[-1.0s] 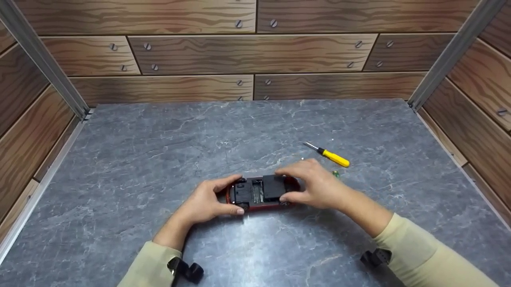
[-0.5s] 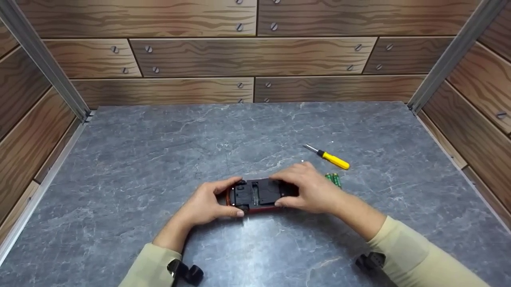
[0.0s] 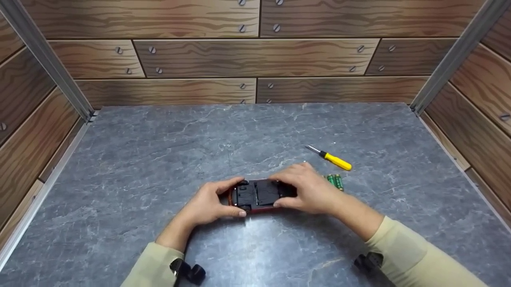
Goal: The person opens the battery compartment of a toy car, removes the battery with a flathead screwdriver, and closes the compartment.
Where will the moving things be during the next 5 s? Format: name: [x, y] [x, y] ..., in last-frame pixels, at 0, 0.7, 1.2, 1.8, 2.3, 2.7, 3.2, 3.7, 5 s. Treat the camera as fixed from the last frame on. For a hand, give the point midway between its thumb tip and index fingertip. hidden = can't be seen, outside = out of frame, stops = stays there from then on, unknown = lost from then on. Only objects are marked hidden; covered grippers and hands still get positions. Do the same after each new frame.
right hand: [278, 194] [276, 193] [276, 193] [276, 195] [276, 196] [279, 194] [280, 194] [280, 195] [292, 190]

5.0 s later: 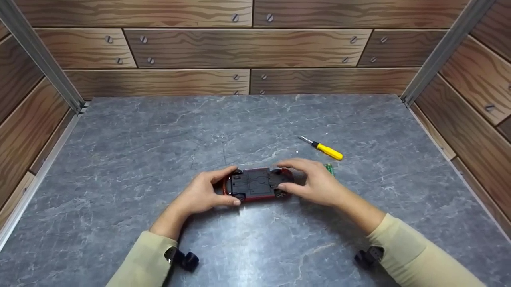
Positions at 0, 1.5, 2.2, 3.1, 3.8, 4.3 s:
red toy car: [258, 184] [260, 184] [263, 181] [266, 160] [269, 149] [268, 151]
black battery cover: [257, 182] [258, 181] [261, 177] [264, 152] hidden hidden
left hand: [246, 186] [240, 194] [241, 188] [240, 165] [245, 148] [247, 148]
right hand: [285, 179] [294, 187] [299, 183] [309, 165] [310, 147] [306, 148]

